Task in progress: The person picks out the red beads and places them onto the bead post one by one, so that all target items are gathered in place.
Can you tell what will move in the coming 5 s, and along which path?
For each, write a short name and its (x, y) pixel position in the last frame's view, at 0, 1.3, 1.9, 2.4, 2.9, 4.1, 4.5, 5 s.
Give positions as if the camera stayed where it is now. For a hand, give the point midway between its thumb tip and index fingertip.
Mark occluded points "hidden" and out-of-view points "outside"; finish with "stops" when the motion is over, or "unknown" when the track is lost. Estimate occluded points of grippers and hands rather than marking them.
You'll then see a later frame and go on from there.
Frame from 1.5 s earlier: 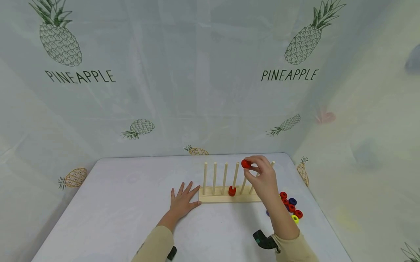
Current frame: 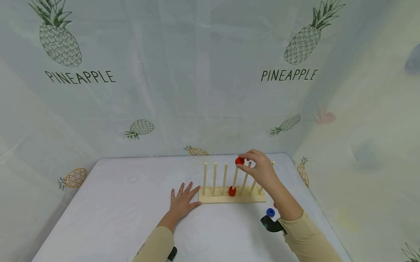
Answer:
red bead: (240, 161) (239, 162) (237, 164) (238, 164) (235, 180) (234, 187) stops
right hand: (239, 164) (238, 165) (237, 168) (242, 166) (241, 168) (269, 170) (274, 179) (278, 192)

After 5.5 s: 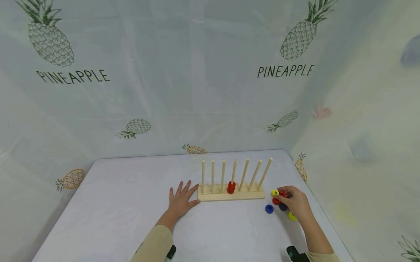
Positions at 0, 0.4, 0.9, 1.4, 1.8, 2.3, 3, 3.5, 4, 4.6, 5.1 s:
red bead: (276, 201) (276, 201) (276, 201) (276, 201) (276, 200) (276, 200) (273, 201) (270, 199) (265, 197) (259, 193) (254, 185)
right hand: (280, 197) (281, 199) (280, 202) (280, 203) (280, 204) (280, 205) (274, 203) (271, 202) (265, 200) (257, 196) (253, 188)

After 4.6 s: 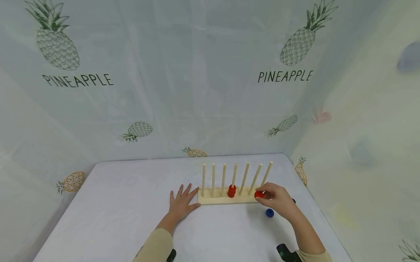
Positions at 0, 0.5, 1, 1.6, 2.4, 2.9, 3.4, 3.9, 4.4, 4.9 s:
red bead: (259, 195) (255, 187) (251, 178) (248, 168) (240, 164) (238, 164) stops
right hand: (258, 199) (254, 191) (251, 182) (247, 170) (240, 164) (238, 163) (237, 164) stops

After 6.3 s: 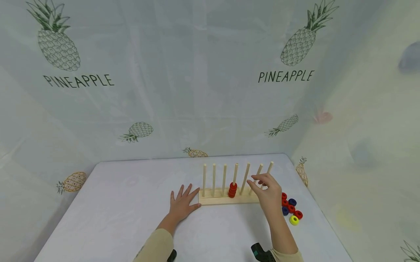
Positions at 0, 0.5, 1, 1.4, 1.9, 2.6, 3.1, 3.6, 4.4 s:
right hand: (252, 182) (268, 193) (285, 203) (294, 207) (300, 209) (301, 214) stops

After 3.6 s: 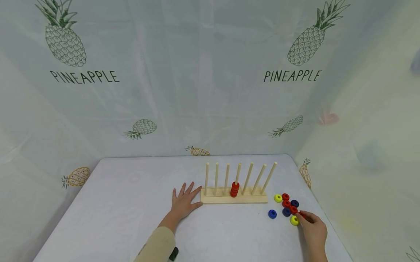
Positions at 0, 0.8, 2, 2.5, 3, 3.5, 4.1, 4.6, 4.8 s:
red bead: (301, 214) (301, 213) (283, 204) (276, 197) (268, 192) (261, 190) (252, 186) (252, 178) (251, 174)
right hand: (305, 216) (306, 214) (285, 205) (277, 197) (269, 194) (261, 192) (253, 188) (252, 181) (252, 177)

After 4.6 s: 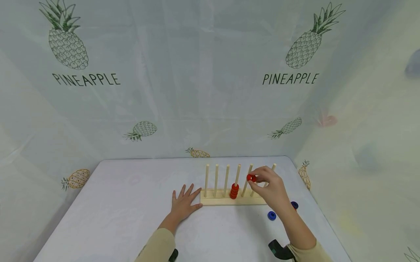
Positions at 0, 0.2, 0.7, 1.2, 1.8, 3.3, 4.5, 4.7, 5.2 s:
red bead: (251, 178) (250, 175) (249, 169) (246, 164) (243, 164) (240, 165) stops
right hand: (251, 182) (251, 178) (249, 173) (246, 168) (245, 166) (242, 168) stops

